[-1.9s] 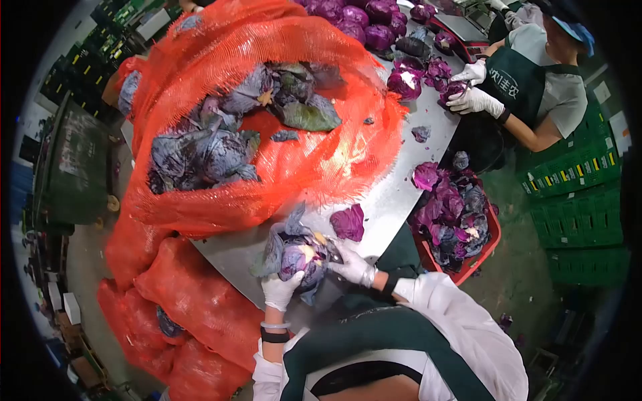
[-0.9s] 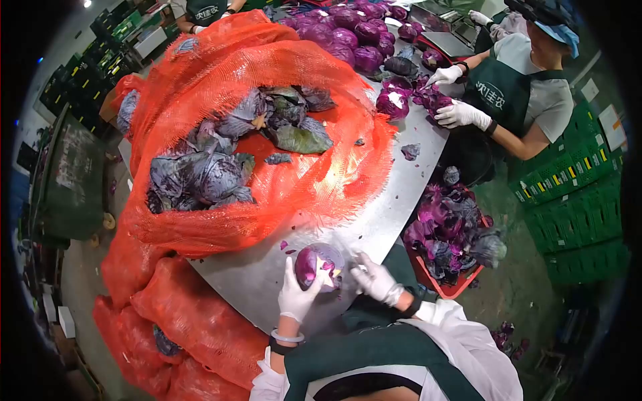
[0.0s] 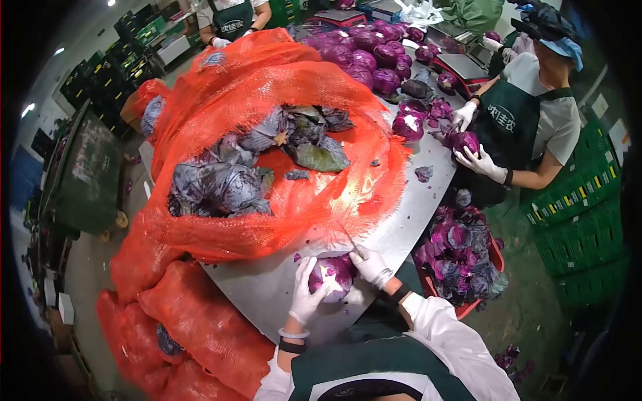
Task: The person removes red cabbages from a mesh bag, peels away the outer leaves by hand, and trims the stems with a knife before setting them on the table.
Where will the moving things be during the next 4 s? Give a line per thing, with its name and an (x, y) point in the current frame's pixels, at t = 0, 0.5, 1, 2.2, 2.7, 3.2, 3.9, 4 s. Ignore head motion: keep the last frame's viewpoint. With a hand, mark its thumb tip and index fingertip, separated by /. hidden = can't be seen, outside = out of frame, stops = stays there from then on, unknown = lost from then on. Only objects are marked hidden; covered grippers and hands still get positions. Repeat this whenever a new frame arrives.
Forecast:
red cabbage: (330, 278) (302, 286) (325, 273) (326, 277) (308, 287) (311, 288) (328, 287) (329, 285)
curved knife: (350, 242) (422, 214) hidden hidden hidden hidden (337, 260) (337, 264)
purple cabbage leaf: hidden (393, 241) (429, 241) stops
curled purple cabbage leaves: hidden hidden hidden hidden hidden (310, 262) (355, 237) (355, 237)
left hand: (329, 286)/(313, 260) (292, 282)/(285, 270) (330, 279)/(305, 257) (320, 284)/(305, 264) (315, 300)/(288, 275) (319, 294)/(293, 271) (327, 296)/(302, 278) (337, 295)/(307, 271)
right hand: (350, 253)/(351, 251) (413, 233)/(413, 236) (339, 276)/(341, 253) (336, 258)/(335, 245) (320, 285)/(321, 259) (326, 272)/(329, 269) (345, 282)/(341, 263) (345, 286)/(343, 261)

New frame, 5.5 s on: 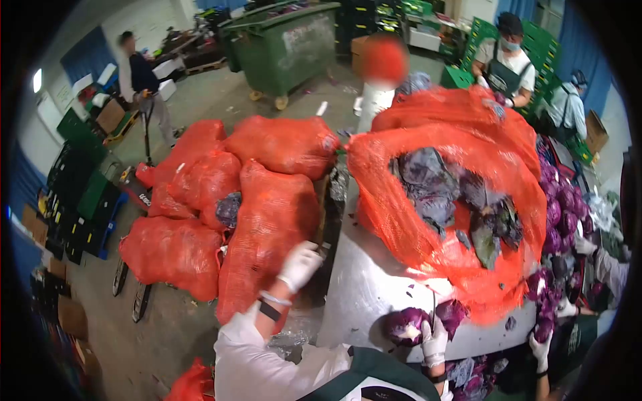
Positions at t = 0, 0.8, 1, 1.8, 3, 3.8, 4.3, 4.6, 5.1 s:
red cabbage: (406, 327) (421, 323) (425, 324) (411, 335) (396, 334) (415, 319) (434, 317) (423, 305) (454, 306)
curved knife: (433, 309) (438, 305) (453, 307) (445, 316) (430, 336) (467, 315) (472, 308) (473, 323) (470, 322)
left hand: (312, 261)/(314, 255) (416, 342)/(421, 300) (414, 342)/(422, 299) (390, 356)/(405, 319) (374, 348)/(396, 312) (401, 312)/(410, 301) (421, 312)/(429, 294) (414, 292)/(424, 293) (450, 290)/(451, 283)
right hand: (425, 323)/(433, 313) (432, 322)/(440, 312) (448, 320)/(447, 315) (442, 326)/(445, 322) (417, 342)/(430, 330) (449, 337)/(454, 321) (455, 321)/(456, 312) (461, 344)/(456, 346) (463, 335)/(466, 318)

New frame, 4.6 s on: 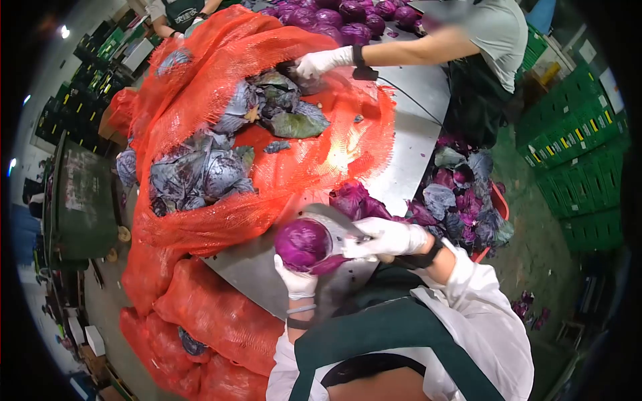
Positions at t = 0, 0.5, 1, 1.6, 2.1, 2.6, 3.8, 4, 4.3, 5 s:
red cabbage: (303, 245) (314, 221) (370, 98) (355, 49) stops
red cabbage: hidden hidden hidden (227, 209) (234, 212) (307, 224) (318, 234) (325, 229) (342, 229) (346, 237)
curved knife: (338, 220) (352, 203) (393, 167) (265, 177) hidden hidden hidden hidden hidden (357, 233)
orange mesh bag: (256, 138) (256, 138) (256, 138) (238, 139) (243, 142) stops
large blue-green cabbage leaf: hidden hidden hidden hidden hidden hidden hidden hidden (367, 151) (389, 160)
left hand: (278, 254)/(295, 234) (281, 232)/(287, 211) (269, 225)/(266, 213) (257, 220)/(250, 229) (210, 237)/(227, 234) (313, 273)/(299, 270) (340, 242)/(330, 224) (348, 225)/(333, 205) (352, 234)/(321, 208) (358, 257)/(318, 228)
right hand: (353, 250)/(354, 251) (358, 223)/(347, 201) (390, 94)/(381, 107) (266, 196)/(267, 171) (251, 219)/(253, 185) (336, 244)/(329, 200) (346, 259)/(343, 201) (349, 222)/(351, 195) (377, 174)/(379, 171) (371, 250)/(373, 244)

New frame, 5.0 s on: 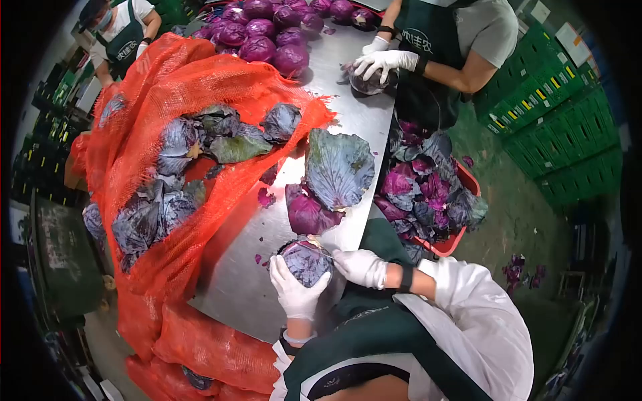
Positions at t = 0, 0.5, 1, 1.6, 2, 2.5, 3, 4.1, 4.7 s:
red cabbage: (304, 263) (298, 260) (286, 312) (295, 281) (297, 301) (320, 363) hidden hidden hidden
curved knife: (319, 251) (313, 243) (357, 225) (413, 199) (306, 257) (295, 279) (251, 343) (392, 225) (296, 140)
left hand: (324, 275)/(278, 255) (316, 272)/(273, 249) (296, 326)/(262, 300) (309, 294)/(259, 276) (304, 304)/(266, 292) (314, 363)/(285, 346) unknown
right hand: (337, 264)/(338, 258) (324, 254)/(323, 244) (289, 231)/(281, 224) (407, 220)/(404, 210) (308, 273)/(301, 266) (290, 288)/(285, 287) (254, 352)/(258, 350) (390, 238)/(379, 237) (290, 162)/(284, 157)

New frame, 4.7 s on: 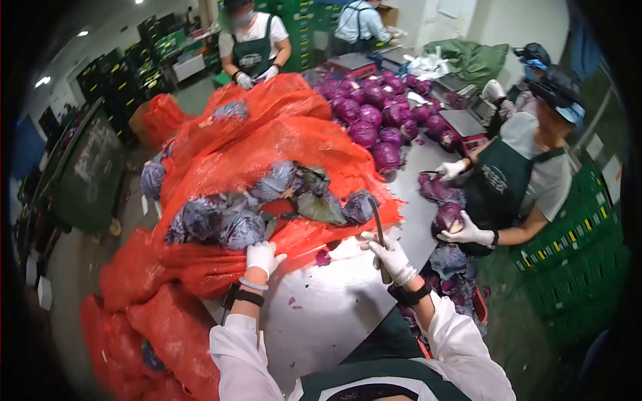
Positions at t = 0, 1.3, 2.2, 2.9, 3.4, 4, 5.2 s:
red cabbage: (241, 230) (241, 230) (283, 265) (348, 298) (360, 308) (361, 306) hidden
curved knife: (379, 231) (407, 251) (322, 268) (380, 293) (385, 282) (390, 270) outside
orange mesh bag: (276, 206) (282, 220) stops
left hand: (284, 256)/(274, 244) (235, 274)/(225, 272) (287, 283)/(261, 269) (361, 313)/(337, 280) (365, 329)/(354, 296) (364, 326)/(345, 284) unknown
right hand: (370, 245)/(364, 238) (399, 267)/(401, 260) (307, 277)/(310, 270) (383, 313)/(386, 297) (395, 302)/(400, 288) (383, 286)/(382, 287) outside

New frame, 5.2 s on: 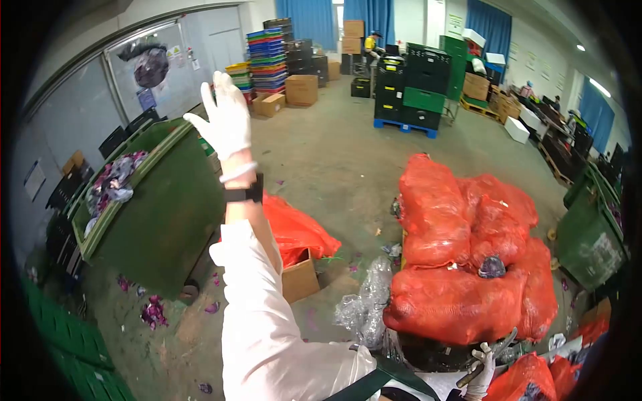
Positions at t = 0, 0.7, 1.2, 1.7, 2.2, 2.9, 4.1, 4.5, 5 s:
curved knife: (488, 358) outside outside outside outside outside hidden outside outside
orange mesh bag: (527, 381) (527, 381) (527, 381) outside outside stops
left hand: (183, 119)/(204, 79) (378, 144)/(398, 141) outside/(514, 394) outside/(466, 398) (504, 400)/(504, 399) outside outside outside outside
right hand: (492, 351)/(483, 345) outside/(465, 400) outside outside outside outside outside outside outside

